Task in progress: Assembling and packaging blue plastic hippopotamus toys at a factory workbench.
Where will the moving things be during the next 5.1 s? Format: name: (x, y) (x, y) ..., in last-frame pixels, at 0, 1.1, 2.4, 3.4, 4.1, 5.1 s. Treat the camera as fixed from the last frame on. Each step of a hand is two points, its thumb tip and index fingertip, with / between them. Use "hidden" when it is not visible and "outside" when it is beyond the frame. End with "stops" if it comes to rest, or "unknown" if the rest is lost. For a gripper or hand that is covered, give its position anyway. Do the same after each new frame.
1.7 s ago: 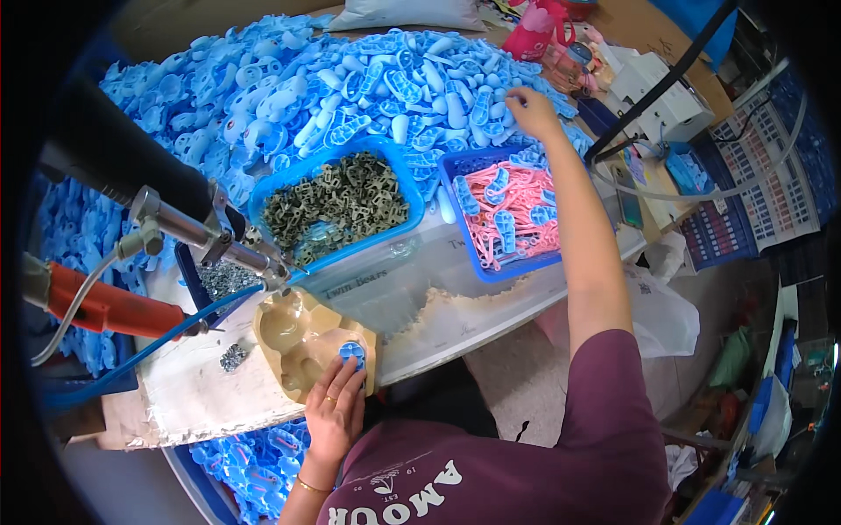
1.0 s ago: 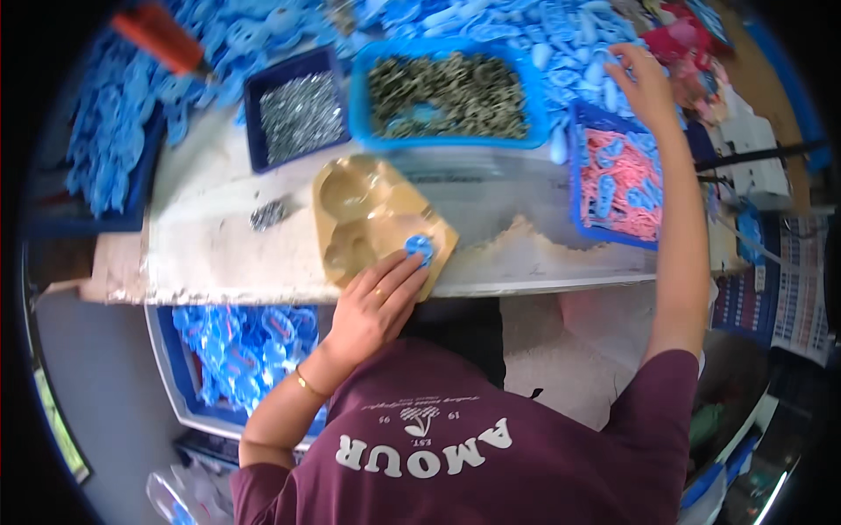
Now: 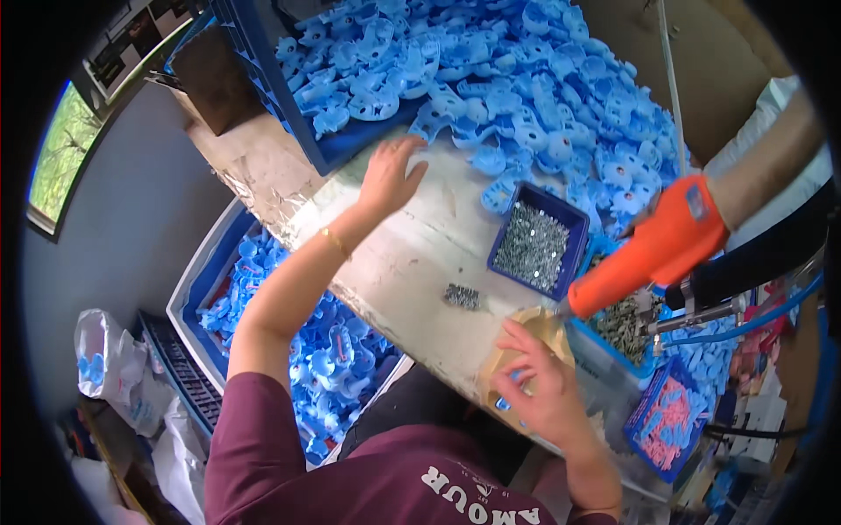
bunch of blue hippo shells: (368, 72) (435, 73) (449, 147) (445, 160) (453, 168) (453, 168)
left hand: (427, 171)/(425, 144) (464, 83)/(454, 44) (479, 172)/(480, 149) (442, 115)/(455, 107) (350, 96)/(356, 69) (497, 105)/(529, 74)
right hand: (489, 383)/(505, 321) (599, 256)/(672, 210) (609, 267)/(647, 226) (601, 273)/(635, 229) (602, 283)/(633, 238) (597, 292)/(627, 241)

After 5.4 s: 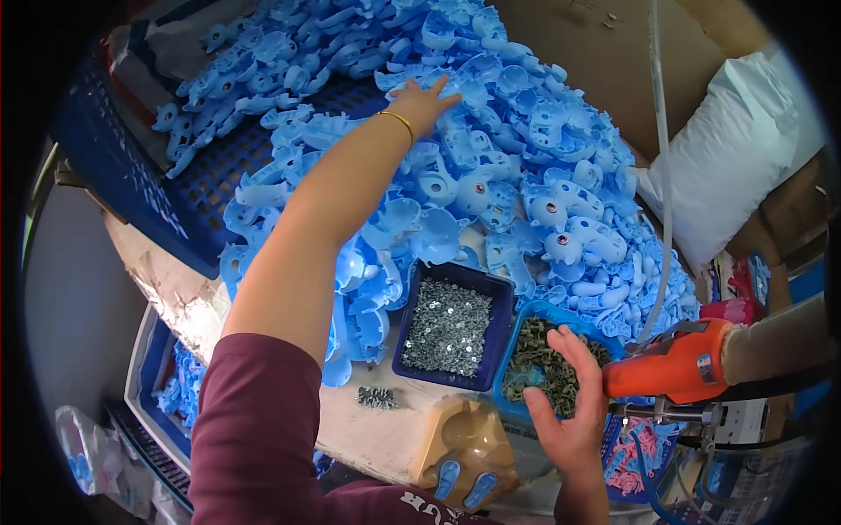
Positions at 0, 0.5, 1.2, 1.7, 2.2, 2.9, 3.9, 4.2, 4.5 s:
blue hippo body shell: hidden hidden hidden hidden (572, 138) (406, 191) (461, 463) (467, 450) (472, 458)
left hand: (416, 136)/(460, 101) (412, 137)/(444, 120) (551, 166)/(557, 128) (561, 165)/(554, 133) (565, 167)/(563, 132) (363, 210)/(384, 152) (444, 497)/(459, 488) (438, 483)/(442, 455) (451, 476)/(460, 446)
right hand: (530, 393)/(566, 335) (553, 379)/(594, 325) (581, 388)/(628, 333) (576, 385)/(624, 332) (571, 371)/(610, 322) (540, 357)/(567, 310) (496, 455)/(481, 438) (506, 442)/(499, 429) (494, 475)/(508, 450)

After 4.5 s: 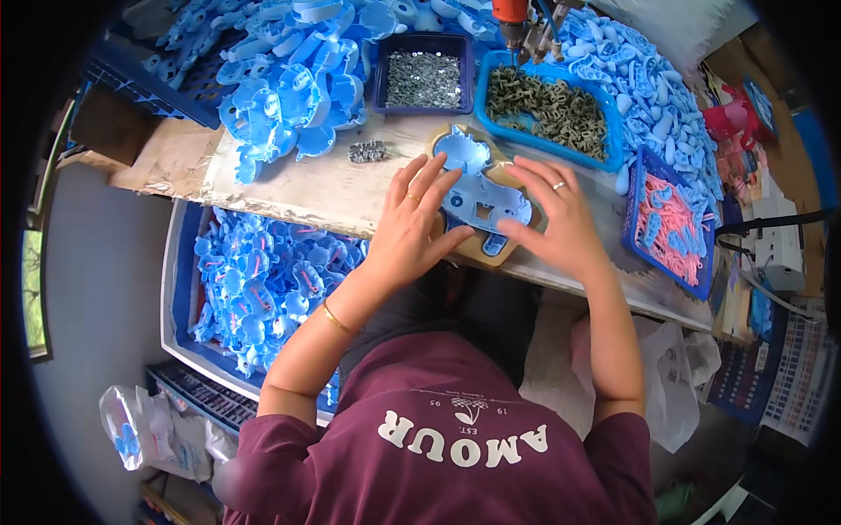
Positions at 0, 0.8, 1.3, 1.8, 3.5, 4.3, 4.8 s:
olive-grey linkage piece: hidden hidden hidden (580, 112) (494, 184) (497, 189) (478, 192)
pink plastic lever: hidden hidden hidden hidden (521, 195) (507, 199) (483, 201)
left hand: (464, 232)/(457, 172) (483, 238)/(490, 179) (478, 246)/(486, 186) (483, 235)/(488, 182) (487, 167)/(494, 176) (491, 173)/(498, 186) (452, 147)/(458, 146)
right hand: (509, 215)/(512, 173) (503, 241)/(511, 193) (578, 107)/(579, 100) (579, 97)/(578, 118) (542, 208)/(537, 196) (523, 213)/(517, 202) (491, 205)/(492, 196)

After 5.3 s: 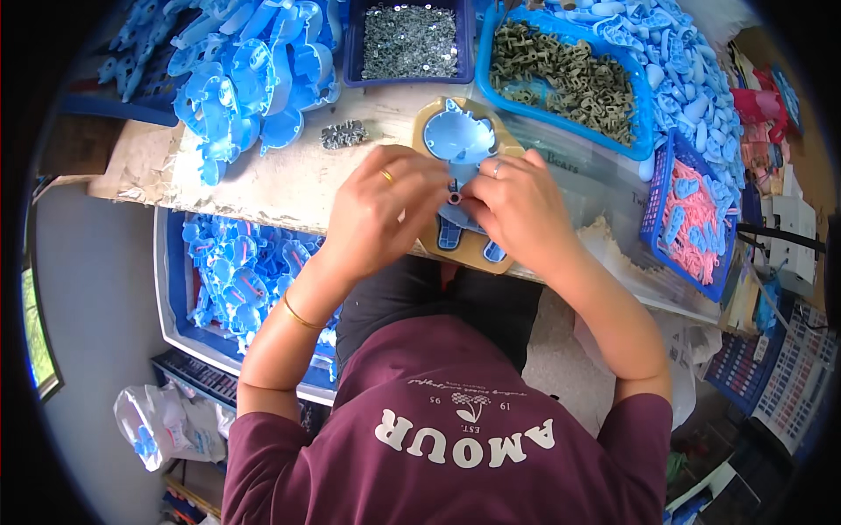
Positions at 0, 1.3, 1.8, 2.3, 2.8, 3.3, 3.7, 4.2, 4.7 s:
blue hippo body shell: (463, 175) (463, 175) (463, 175) (463, 175) (463, 175) (463, 175) (463, 175) (484, 191) (485, 187)
pink plastic lever: (456, 198) hidden (483, 200) stops
orange electric screwdriver: outside outside outside hidden outside outside (601, 8) (621, 48) (619, 118)
left hand: (435, 190)/(441, 173) (454, 216)/(459, 184) (467, 130)/(456, 124) (429, 85)/(426, 81) (421, 69)/(413, 62) (467, 115)/(456, 103) (495, 167)/(485, 153) (501, 204)/(490, 174) (489, 237)/(496, 210)
right hand: (468, 202)/(473, 196) (418, 51)/outside unknown

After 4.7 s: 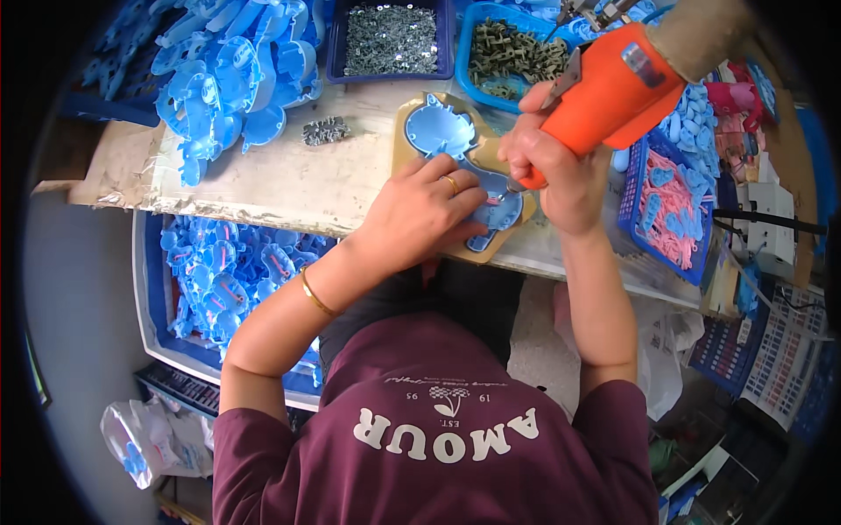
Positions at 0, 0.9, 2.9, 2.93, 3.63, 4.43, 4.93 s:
small blue toy leg: (478, 241) (478, 241) (343, 329) (303, 350) hidden hidden hidden
blue hippo body shell: (467, 177) (470, 181) (354, 251) (307, 276) hidden hidden hidden
pink plastic lever: (490, 201) (490, 201) (373, 266) (320, 293) hidden hidden hidden
orange electric screwdriver: (598, 105) outside hidden hidden hidden hidden hidden
small blue toy leg: hidden hidden hidden hidden (590, 163) (481, 201) (496, 207)
left hand: (471, 228)/(476, 202) (443, 216)/(454, 190) (292, 296)/(291, 280) (254, 319)/(254, 302) (479, 250)/(518, 214) (448, 254)/(471, 232) (471, 255)/(492, 231)
right hand: (525, 132)/(522, 96) (489, 45)/outside (685, 58)/(675, 38) (679, 75)/(669, 56) (584, 136)/(583, 141) (622, 48)/(623, 43) (579, 153)/(583, 136)

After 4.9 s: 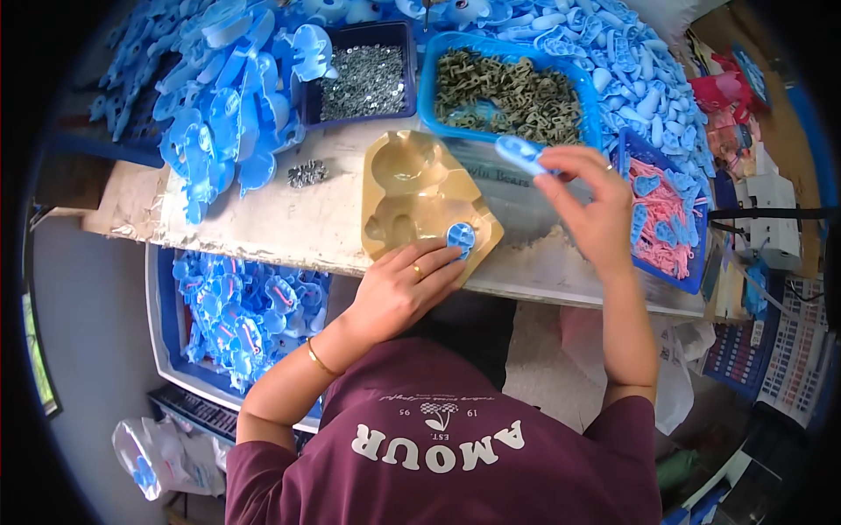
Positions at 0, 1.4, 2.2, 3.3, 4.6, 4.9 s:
small blue toy leg: (460, 239) (450, 268) stops
small blue toy leg: (522, 155) (403, 244) (404, 257) stops
blue hippo body shell: hidden (212, 116) (423, 208) (427, 215) (433, 208) (433, 208)
olive-grey linkage piece: hidden hidden hidden hidden (491, 167) (479, 218)
left hand: (447, 285)/(464, 261) (165, 144)/(169, 126) (430, 308)/(445, 297) (441, 252)/(438, 195) (465, 229)/(464, 175) (462, 213)/(464, 200)
right hand: (544, 176)/(546, 158) (423, 257)/(423, 250) (471, 204)/(461, 191) (470, 260)/(465, 208) (494, 170)/(487, 160) (491, 234)/(484, 209)

